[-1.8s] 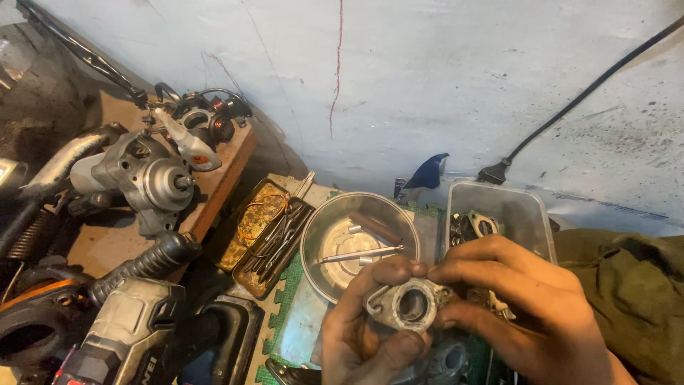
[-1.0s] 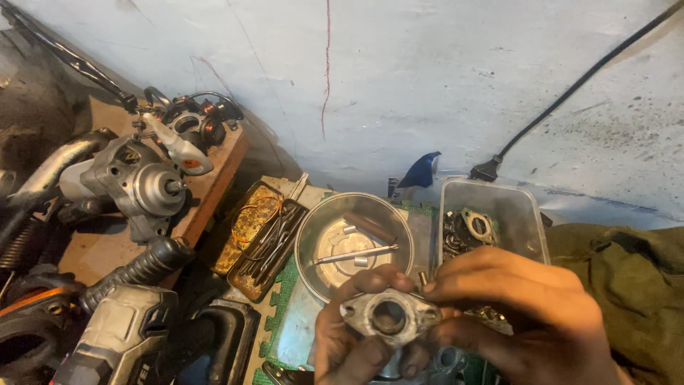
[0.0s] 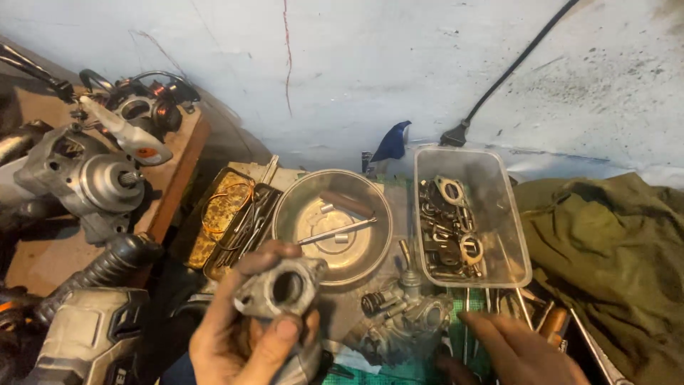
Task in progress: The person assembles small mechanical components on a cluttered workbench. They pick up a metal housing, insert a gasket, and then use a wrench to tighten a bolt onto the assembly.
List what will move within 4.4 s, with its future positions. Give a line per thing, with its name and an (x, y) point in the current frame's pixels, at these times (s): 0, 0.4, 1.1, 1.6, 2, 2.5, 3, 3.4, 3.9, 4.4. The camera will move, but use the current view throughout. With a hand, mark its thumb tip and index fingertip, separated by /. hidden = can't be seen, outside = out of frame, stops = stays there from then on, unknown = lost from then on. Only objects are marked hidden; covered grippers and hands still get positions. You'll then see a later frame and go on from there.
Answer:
curved metal intake manifold: (282, 305) (332, 330) (310, 308) (350, 320) (370, 329) (358, 328) (351, 351) (362, 331) (372, 318) hidden
metal carburetor: (406, 319) (408, 316) (455, 319) (463, 335) (459, 307) (432, 322) (422, 330) (392, 323) (392, 306) (399, 283)
left hand: (289, 316)/(271, 258) (336, 348)/(329, 294) (289, 281)/(294, 240) (371, 323)/(353, 270) (388, 346)/(373, 289) (368, 336)/(371, 282) (369, 362)/(378, 302) (374, 358)/(366, 296) (398, 341)/(383, 294) (416, 330)/(402, 280)
right hand: outside/(503, 329) (392, 351)/(422, 291) (500, 297)/(490, 293) (569, 279)/(550, 264) (473, 256)/(469, 242) (502, 331)/(494, 305) (445, 347)/(448, 321) (406, 340)/(406, 328) (426, 340)/(419, 308) (434, 334)/(430, 298)

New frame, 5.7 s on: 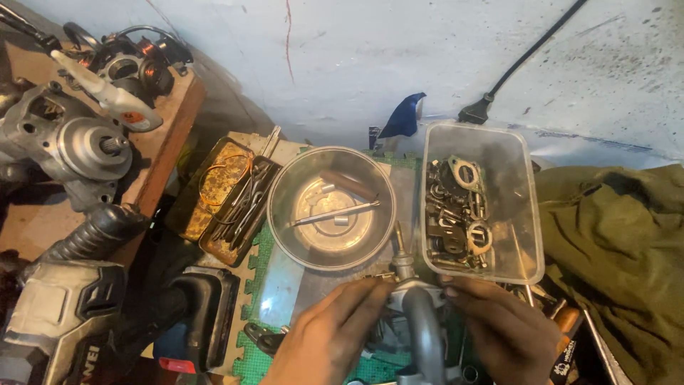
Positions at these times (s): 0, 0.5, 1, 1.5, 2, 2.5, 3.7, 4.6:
curved metal intake manifold: (422, 332) (408, 328) (412, 326) (413, 328) (418, 324) (414, 322) (417, 326) (415, 328)
metal carburetor: (403, 284) (404, 279) (407, 279) (408, 278) (416, 269) stops
left hand: (361, 327)/(384, 284) (348, 327)/(371, 276) (357, 324)/(378, 273) (373, 316)/(391, 271) (394, 319)/(415, 278) (389, 317)/(412, 282) (390, 314)/(415, 275) (389, 322)/(417, 277)
right hand: (459, 306)/(456, 293) (446, 310)/(443, 288) (454, 315)/(445, 285) (452, 315)/(449, 285) (455, 315)/(452, 286) (503, 276)/(504, 252) (486, 284)/(484, 271) (488, 231)/(486, 215)

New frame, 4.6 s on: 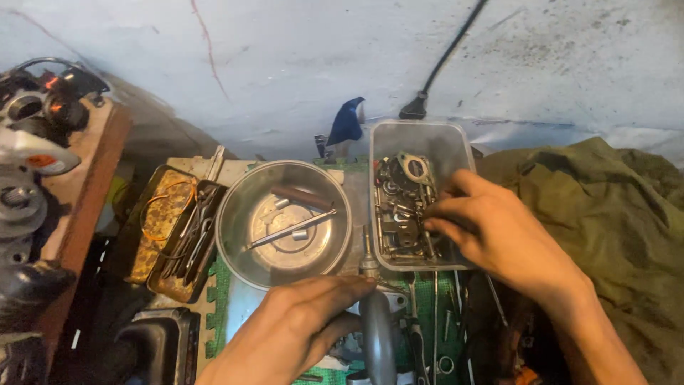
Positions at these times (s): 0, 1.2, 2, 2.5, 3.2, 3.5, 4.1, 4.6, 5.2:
curved metal intake manifold: (377, 335) (378, 323) stops
tan flange gasket: (430, 221) (431, 166) hidden hidden hidden hidden hidden hidden hidden
left hand: (352, 333)/(373, 283) (358, 330)/(370, 291) (351, 320)/(367, 285) (343, 321)/(366, 285) (351, 324)/(366, 290) (351, 325)/(367, 290) (356, 326)/(368, 288) stops
right hand: (440, 225)/(436, 209) (462, 178)/(437, 147) (472, 222)/(415, 179) (482, 245)/(457, 235) (469, 216)/(425, 175) (478, 217)/(434, 176) (465, 190)/(424, 165) (440, 200)/(422, 181) (454, 202)/(433, 173)

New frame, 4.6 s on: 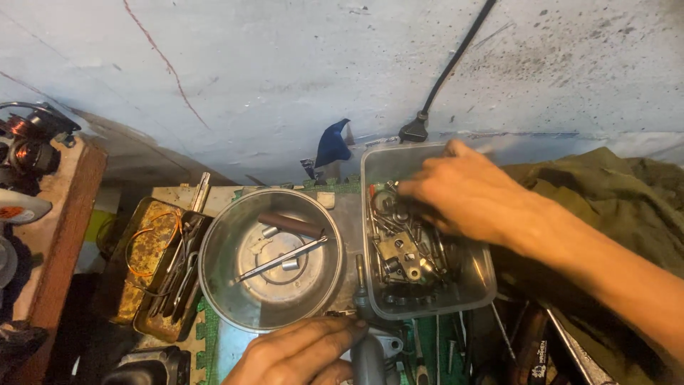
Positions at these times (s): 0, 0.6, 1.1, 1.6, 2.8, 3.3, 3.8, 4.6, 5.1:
right hand: (432, 220)/(412, 200) (445, 223)/(422, 193) (455, 216)/(427, 203) (442, 237)/(399, 224) (435, 242)/(405, 212) (458, 283)/(416, 257) (443, 245)/(410, 227) (453, 245)/(422, 233) (436, 211)/(421, 200)

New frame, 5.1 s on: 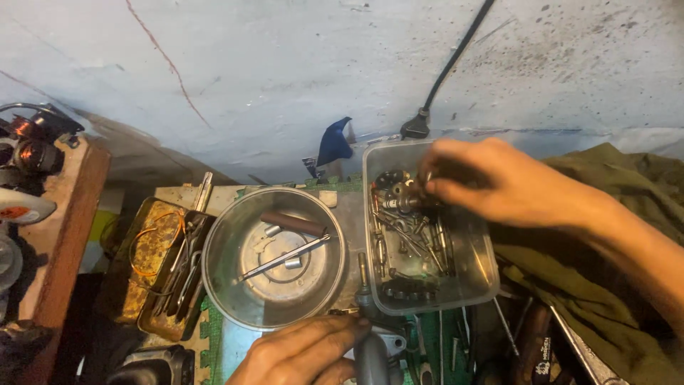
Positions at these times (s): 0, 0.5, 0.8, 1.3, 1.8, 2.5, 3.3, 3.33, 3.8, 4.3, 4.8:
curved metal intake manifold: (371, 359) (371, 358) (370, 360) (370, 362) (370, 363) (375, 372) (373, 376) (375, 376) (373, 375) (371, 372) (374, 369)
long steel bolt: (427, 180) (439, 187) (423, 204) (457, 172) (424, 251) (447, 316) (437, 258) (434, 257) hidden hidden hidden
right hand: (434, 203)/(420, 193) (445, 196)/(429, 185) (448, 221)/(428, 194) (469, 190)/(457, 168) (445, 262)/(430, 226) (458, 341)/(459, 280) (455, 255)/(457, 220) (450, 256)/(450, 222) (442, 324)/(447, 294) outside (409, 361)/(417, 321)

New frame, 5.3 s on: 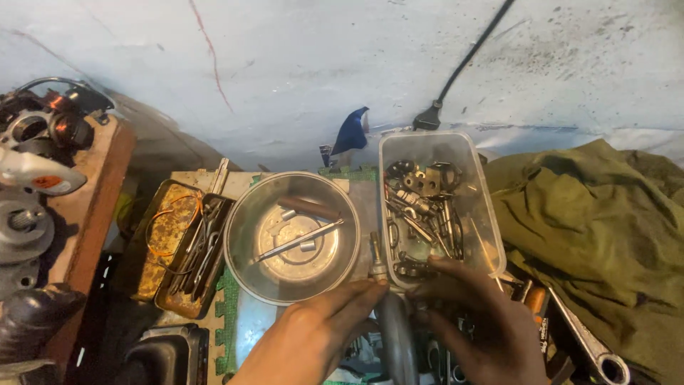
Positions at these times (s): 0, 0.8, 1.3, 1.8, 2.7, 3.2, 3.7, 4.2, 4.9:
short steel bolt: hidden (423, 299) (424, 296) (490, 199) hidden hidden hidden hidden hidden
spark plug: (410, 199) (410, 199) (410, 199) (410, 199) (410, 199) (404, 199) (437, 158) (427, 171) (425, 171)
left hand: (351, 333)/(379, 284) (348, 338)/(383, 289) (358, 333)/(382, 289) (364, 337)/(383, 287) (366, 337)/(383, 289) (364, 337)/(384, 291) (361, 344)/(380, 299) (356, 339)/(380, 300) (358, 346)/(381, 300)
right hand: (429, 320)/(435, 262) (429, 310)/(429, 256) (424, 307)/(430, 262) (507, 213)/(516, 175) (477, 193)/(466, 158) (415, 219)/(393, 173) (452, 173)/(431, 152) (462, 211)/(440, 176) (443, 194)/(451, 177)

